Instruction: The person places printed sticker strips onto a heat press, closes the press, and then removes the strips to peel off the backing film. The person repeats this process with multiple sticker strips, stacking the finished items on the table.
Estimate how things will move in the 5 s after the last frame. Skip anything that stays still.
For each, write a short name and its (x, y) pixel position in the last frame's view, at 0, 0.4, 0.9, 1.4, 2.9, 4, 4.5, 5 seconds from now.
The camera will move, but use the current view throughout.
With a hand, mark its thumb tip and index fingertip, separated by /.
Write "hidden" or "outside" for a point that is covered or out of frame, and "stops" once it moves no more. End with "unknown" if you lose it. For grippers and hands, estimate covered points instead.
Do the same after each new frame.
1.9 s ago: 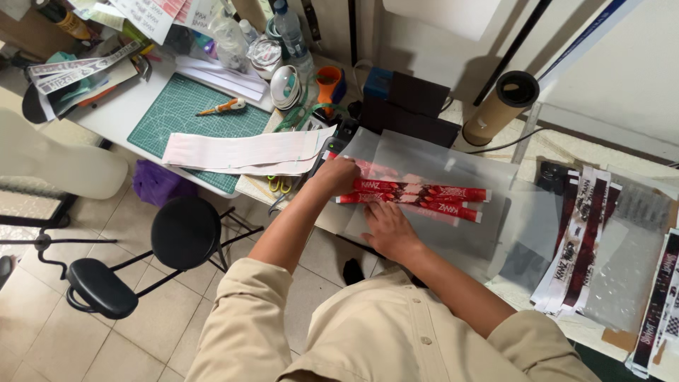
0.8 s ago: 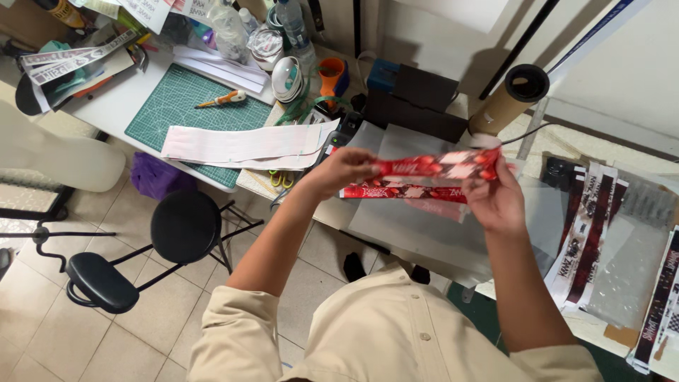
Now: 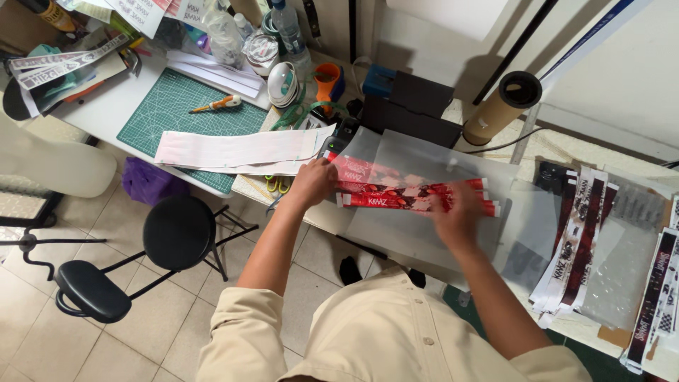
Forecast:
red printed strips: (416, 197) (407, 161) (426, 204) (420, 203) (374, 183) (325, 163) (395, 180) (389, 187)
translucent film sheet: (437, 204) (437, 204) (437, 204) (437, 204) (437, 204) (453, 210) (628, 237) (612, 248)
left hand: (336, 181)/(334, 177) (386, 158)/(390, 151) (364, 194)/(358, 199) (349, 195)/(348, 190) (314, 182)/(329, 173) (326, 166)/(327, 161) (387, 174)/(387, 164) (376, 183)/(372, 175)
right hand: (431, 197)/(447, 185) (417, 166)/(405, 166) (472, 208)/(477, 205) (487, 213)/(488, 205) (379, 192)/(384, 185) (459, 257)/(464, 248) (608, 274)/(612, 268) (475, 260)/(477, 262)

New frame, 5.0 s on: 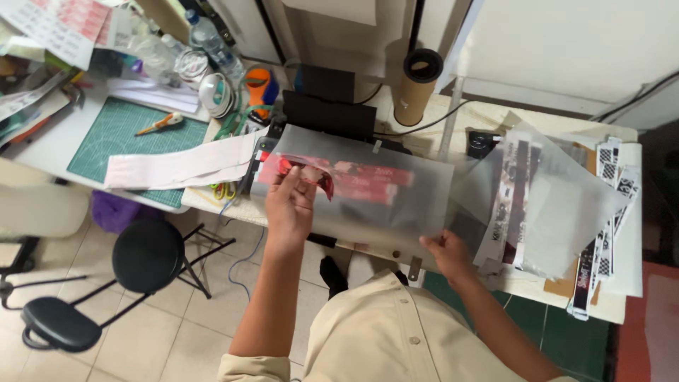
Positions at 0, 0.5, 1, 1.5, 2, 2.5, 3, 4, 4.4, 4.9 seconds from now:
red printed strips: (306, 174) (265, 195) (325, 195) (360, 181) (336, 172) (334, 181) (323, 176) stops
translucent film sheet: (557, 196) (557, 196) (557, 196) (557, 196) (557, 196) (557, 196) (557, 196) (557, 196) (550, 201) (541, 207)
translucent film sheet: (355, 193) (469, 184) (547, 196) (517, 196) (517, 196) (517, 196) (517, 196) (529, 200) (519, 168) (458, 208)
left hand: (295, 172)/(291, 166) (244, 191)/(246, 176) (307, 188)/(303, 177) (346, 179)/(340, 161) (290, 163)/(292, 159) (280, 162)/(274, 167) (309, 166)/(301, 155) (489, 193)/(481, 180) (457, 170)/(443, 153) (412, 181)/(411, 175)
right hand: (421, 235)/(426, 238) (568, 202)/(563, 180) (610, 237)/(617, 229) (413, 182)/(378, 179) (392, 170)/(387, 166) (397, 184)/(408, 178) (435, 227)/(454, 221) (532, 305)/(532, 301) (558, 298)/(560, 293) (549, 253)/(559, 254)

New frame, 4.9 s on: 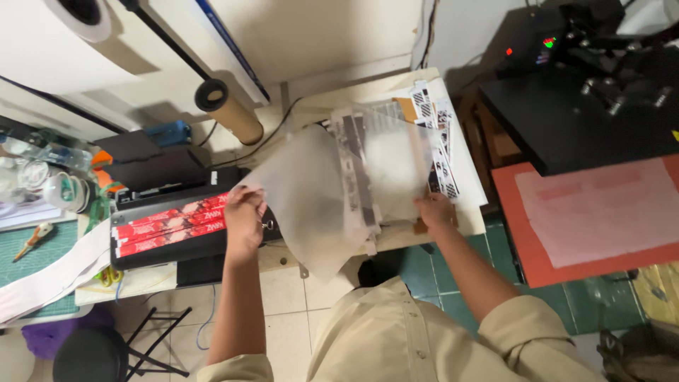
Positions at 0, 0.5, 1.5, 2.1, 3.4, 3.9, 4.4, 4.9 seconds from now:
translucent film sheet: (387, 164) (422, 122) (372, 174) (360, 188) (365, 196) stops
translucent film sheet: (306, 199) (284, 183) (366, 178) (354, 192) (362, 198) stops
left hand: (258, 194)/(256, 189) (243, 156)/(235, 143) (355, 167)/(343, 122) (304, 160)/(299, 162) (506, 277)/(496, 252) (546, 251)/(531, 250) (554, 252)/(541, 262) (543, 250)/(529, 254)
right hand: (415, 199)/(427, 195) (473, 142)/(468, 120) (427, 200)/(419, 194) (416, 208)/(421, 199) (544, 288)/(548, 274) (627, 278)/(626, 270) (671, 250)/(670, 255) (672, 227)/outside

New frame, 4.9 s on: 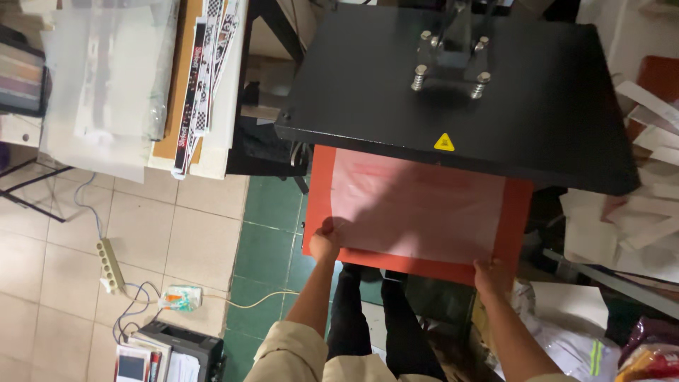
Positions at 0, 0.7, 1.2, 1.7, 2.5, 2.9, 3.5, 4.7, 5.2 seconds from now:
pink-stained protective sheet: (416, 210) (416, 207) (417, 207) (416, 207) (418, 193) stops
black printed strip with white back: (190, 98) (190, 98) (190, 98) (190, 98) (190, 98) (190, 98) (190, 98) (202, 98) (151, 93)
left hand: (337, 224)/(329, 223) (344, 228)/(332, 225) (334, 220)/(336, 220) (332, 225)/(329, 219) (342, 198)/(336, 195) (349, 216)/(342, 194) (351, 224)/(346, 200) (204, 165)/(196, 155) (144, 119)/(153, 111)
right hand: (473, 249)/(488, 253) (476, 248)/(487, 249) (498, 239)/(495, 235) (485, 246)/(482, 243) (491, 229)/(500, 224) (486, 231)/(496, 221) (449, 232)/(463, 210) (320, 213)/(333, 193) (248, 195)/(260, 183)

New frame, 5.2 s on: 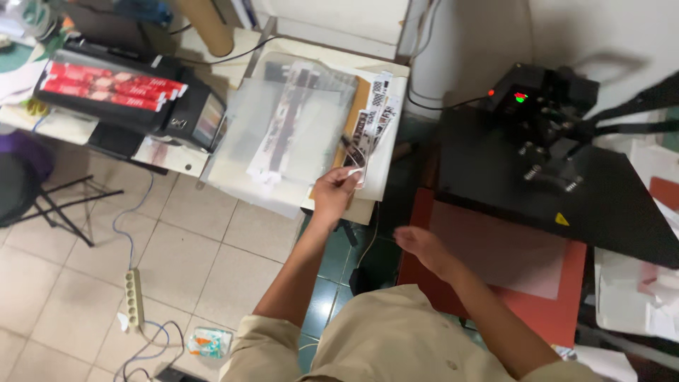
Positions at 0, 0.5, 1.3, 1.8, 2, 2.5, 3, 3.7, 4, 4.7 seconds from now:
black printed strip with white back: (353, 154) (542, 274) (585, 261) (574, 238) (576, 240) (590, 238) (611, 237) (630, 239) (630, 239) hidden
red heat press tray: (490, 265) (490, 265) (490, 265) (490, 265) (490, 265) (490, 265) (490, 265) (484, 271) (485, 258) (511, 259)
left hand: (358, 173)/(360, 168) (478, 255)/(481, 247) (456, 241)/(452, 241) (471, 260)/(454, 235) (468, 264)/(453, 239) (466, 263)/(455, 238) (465, 267)/(458, 239) (473, 315)/(473, 318) (484, 297)/(479, 297) (615, 228)/(611, 209)
right hand: (401, 239)/(397, 231) (530, 287)/(507, 260) (548, 267)/(543, 265) (517, 267)/(534, 249) (515, 273)/(530, 256) (518, 269)/(532, 253) (519, 271)/(533, 255) (496, 335)/(493, 326) (500, 334)/(498, 325) (540, 315)/(540, 301)

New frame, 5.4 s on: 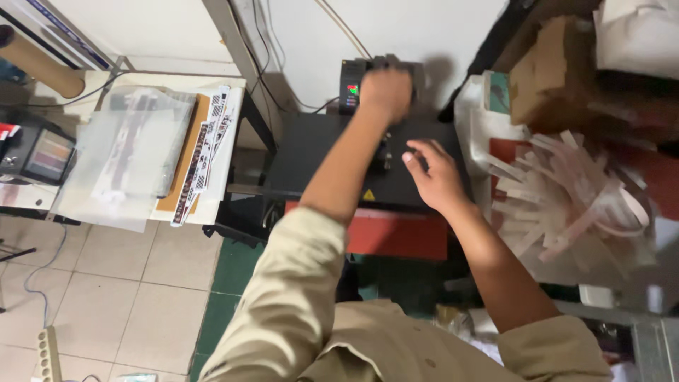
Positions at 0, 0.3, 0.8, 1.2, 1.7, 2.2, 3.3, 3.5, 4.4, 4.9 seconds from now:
black heat press lid with handle: (366, 161) (368, 172) (368, 184) (368, 190) (366, 184) stops
left hand: (400, 97)/(399, 93) (390, 202)/(386, 185) (384, 245)/(379, 232) (383, 250)/(378, 239) (385, 246)/(381, 235) (340, 243)/(333, 231) (250, 270)/(247, 257) (246, 265)/(244, 252) (194, 215)/(177, 207) (196, 215)/(185, 208)
right hand: (407, 158)/(411, 146) (368, 168)/(373, 165) (349, 217)/(357, 223) (351, 218)/(354, 225) (358, 212)/(362, 210) (385, 234)/(390, 219) (294, 245)/(302, 228) (276, 249)/(283, 232) (309, 202)/(316, 191) (330, 196)/(339, 190)

